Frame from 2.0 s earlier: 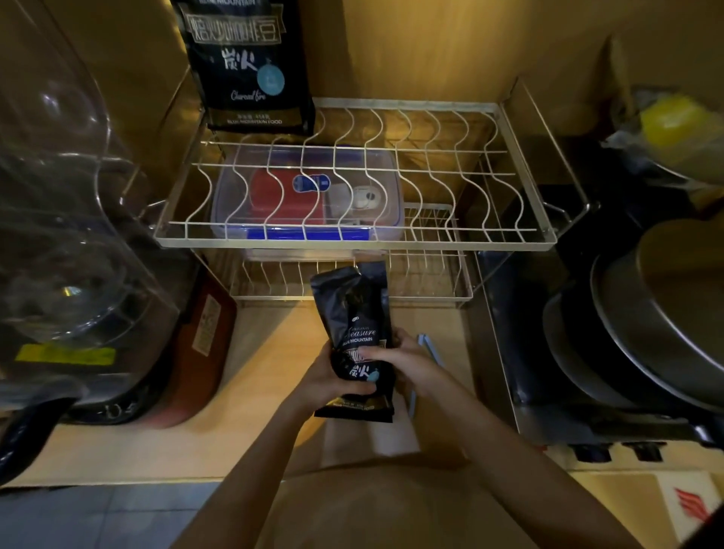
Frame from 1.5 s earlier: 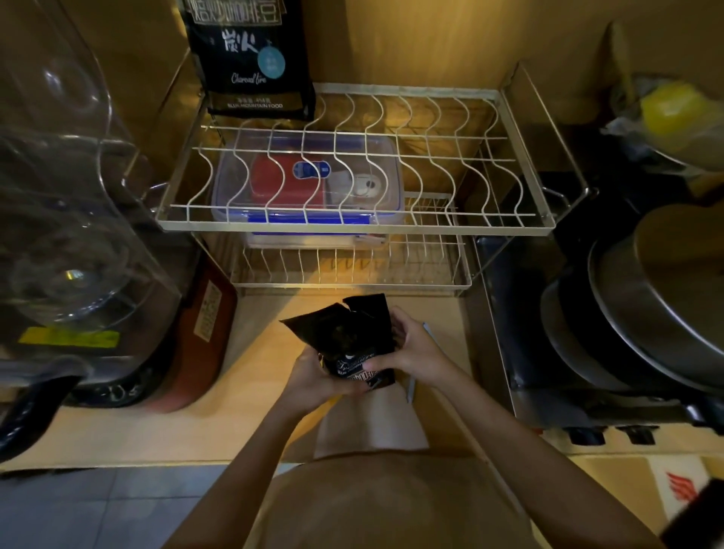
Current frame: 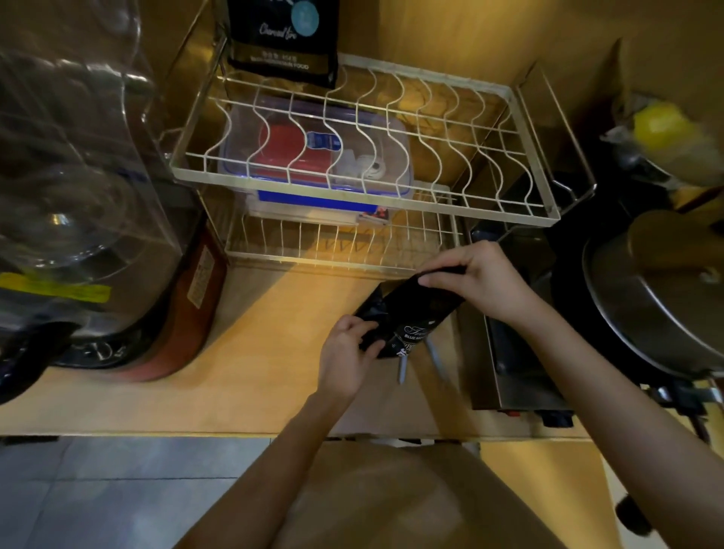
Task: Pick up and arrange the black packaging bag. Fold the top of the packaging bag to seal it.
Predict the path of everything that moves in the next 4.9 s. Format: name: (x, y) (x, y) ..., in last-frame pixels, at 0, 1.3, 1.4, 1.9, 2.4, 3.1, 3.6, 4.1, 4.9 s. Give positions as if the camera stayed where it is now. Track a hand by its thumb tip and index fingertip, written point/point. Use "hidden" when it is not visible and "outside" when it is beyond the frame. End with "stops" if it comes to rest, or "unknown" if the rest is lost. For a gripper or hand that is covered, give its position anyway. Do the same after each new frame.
black coffee bag: (403, 316) (412, 312) (414, 312) (403, 317) (393, 317) (385, 314) (371, 305) (378, 312) (350, 319)
left hand: (380, 339)/(375, 322) (373, 317)/(374, 304) (371, 315)/(375, 309) (360, 308)/(362, 310) (386, 339)/(367, 311) (386, 343)/(366, 294) (367, 322)/(360, 293) (419, 264)/(412, 211) (394, 272)/(395, 265)
right hand: (422, 280)/(411, 269) (447, 277)/(437, 266) (444, 278)/(433, 269) (419, 269)/(416, 270) (402, 265)/(402, 270) (366, 271)/(369, 275) (426, 297)/(439, 247) (392, 327)/(399, 291) (374, 357)/(376, 346)

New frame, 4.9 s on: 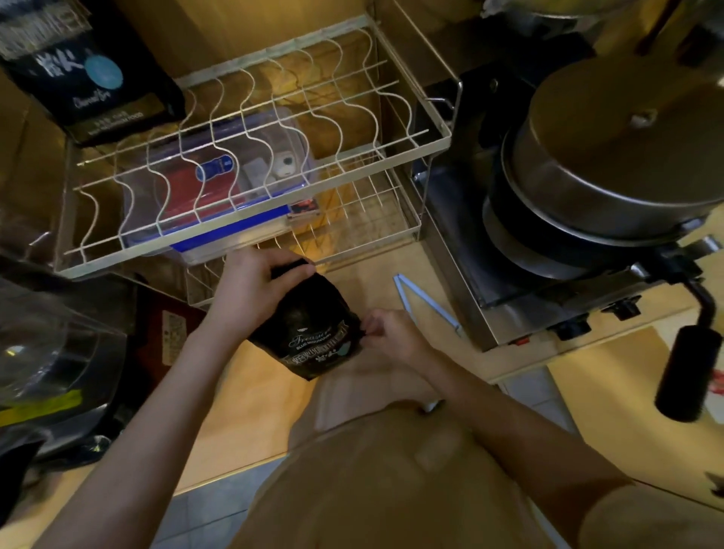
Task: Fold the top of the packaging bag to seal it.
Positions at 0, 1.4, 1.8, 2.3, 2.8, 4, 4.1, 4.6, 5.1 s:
black coffee bag: (308, 324) (307, 328) (317, 332) (315, 328) (313, 321) (315, 320) (317, 322) (322, 331) (325, 331)
left hand: (310, 267)/(314, 259) (301, 284)/(307, 281) (305, 286)/(311, 277) (343, 267)/(347, 265) (290, 312)/(290, 298) (278, 286)/(282, 274) (288, 291)/(283, 275) (297, 312)/(291, 300) (290, 305)/(294, 302)
right hand: (363, 343)/(363, 332) (362, 324)/(359, 327) (371, 321)/(361, 319) (330, 321)/(312, 286) (329, 315)/(323, 301) (329, 297)/(319, 258) (328, 296)/(318, 264) (333, 297)/(324, 278) (339, 295)/(334, 283)

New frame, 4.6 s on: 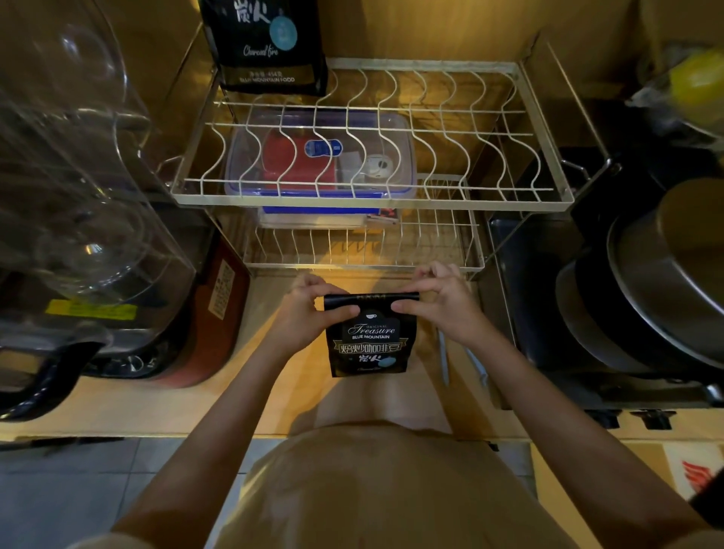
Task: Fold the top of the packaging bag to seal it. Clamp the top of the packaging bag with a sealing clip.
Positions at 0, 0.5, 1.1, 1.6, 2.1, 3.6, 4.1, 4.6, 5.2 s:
light blue sealing clip: (456, 358) (456, 358) (456, 358) (452, 341) (442, 289) (352, 307) (347, 293) (355, 283) (340, 307)
left hand: (354, 308)/(350, 294) (350, 300)/(354, 298) (358, 304)/(364, 298) (359, 303)/(365, 299) (358, 303)/(364, 297) (350, 311)/(360, 302) (349, 315)/(340, 307) (349, 315)/(353, 301) (347, 316)/(353, 309)
right hand: (393, 307)/(391, 286) (398, 307)/(395, 294) (409, 316)/(401, 296) (462, 349)/(459, 348) (457, 288)/(448, 277) (364, 320)/(353, 277) (364, 308)/(353, 265) (377, 296)/(357, 265) (363, 288)/(349, 286)

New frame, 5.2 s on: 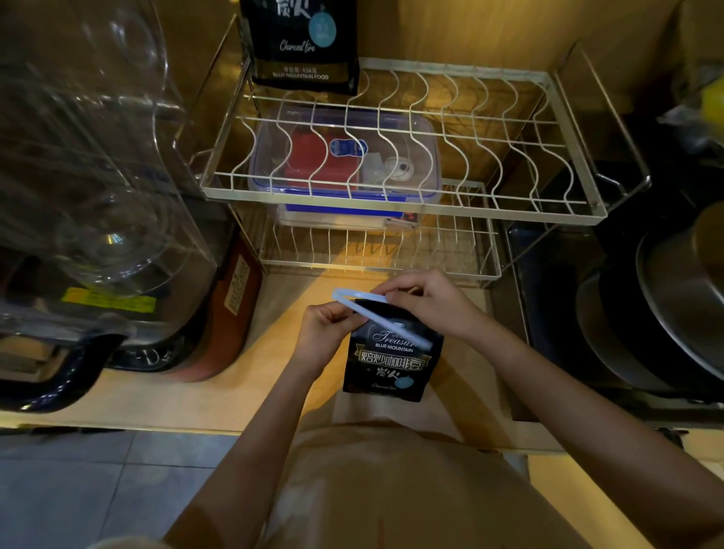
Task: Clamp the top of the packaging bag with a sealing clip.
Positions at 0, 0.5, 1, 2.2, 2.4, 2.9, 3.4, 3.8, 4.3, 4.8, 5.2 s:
light blue sealing clip: (378, 312) (382, 315) (390, 321) (393, 312) (403, 314) (404, 315) (405, 310) (402, 307) (403, 304) (403, 306) (400, 312)
left hand: (364, 319)/(370, 312) (364, 320)/(358, 306) (365, 318)/(366, 298) (367, 319)/(370, 298) (398, 308)/(404, 298) (394, 301)/(393, 304) (415, 314)/(418, 294) (414, 312)/(417, 294) (415, 307)/(417, 293) (414, 309)/(419, 295) (414, 319)/(423, 304)
right hand: (385, 292)/(370, 289) (391, 284)/(376, 286) (380, 331)/(384, 299) (420, 326)/(419, 298) (420, 330)/(420, 295) (418, 329)/(421, 298) (422, 324)/(423, 293) (434, 322)/(436, 302) (437, 316)/(443, 299) (436, 316)/(447, 324) (442, 324)/(452, 338)

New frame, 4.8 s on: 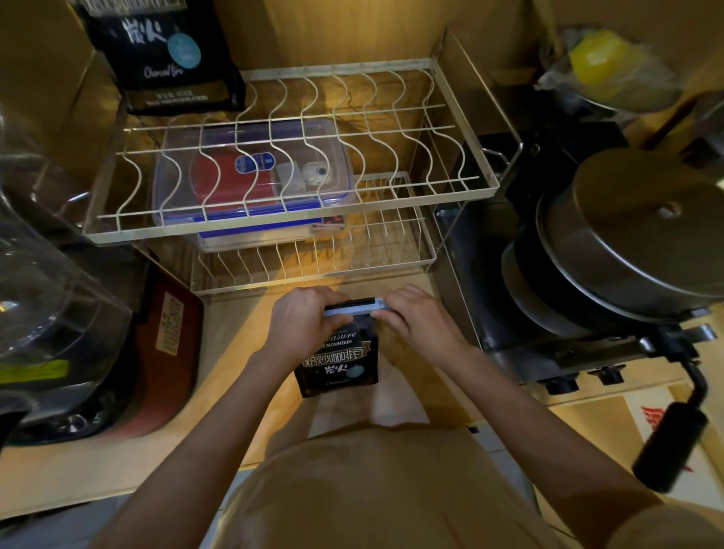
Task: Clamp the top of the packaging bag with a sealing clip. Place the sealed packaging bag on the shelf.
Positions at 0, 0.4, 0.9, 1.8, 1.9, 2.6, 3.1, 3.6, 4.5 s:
black coffee bag: (338, 352) (336, 357) (335, 361) (330, 347) (330, 346) (331, 346) (330, 254) outside outside
light blue sealing clip: (339, 309) (338, 316) (333, 314) (331, 308) (332, 306) (330, 292) (328, 147) outside outside
left hand: (350, 309)/(354, 294) (352, 320)/(359, 302) (374, 316)/(374, 305) (313, 360)/(291, 301) (325, 380)/(310, 326) (326, 367)/(307, 328) (317, 293)/(293, 220) outside (282, 7)/outside
right hand: (373, 312)/(387, 317) (380, 319)/(394, 329) (379, 320)/(392, 330) (374, 312)/(391, 325) (374, 310)/(388, 324) (351, 366)/(349, 331) (371, 280)/(362, 237) outside (315, 12)/outside

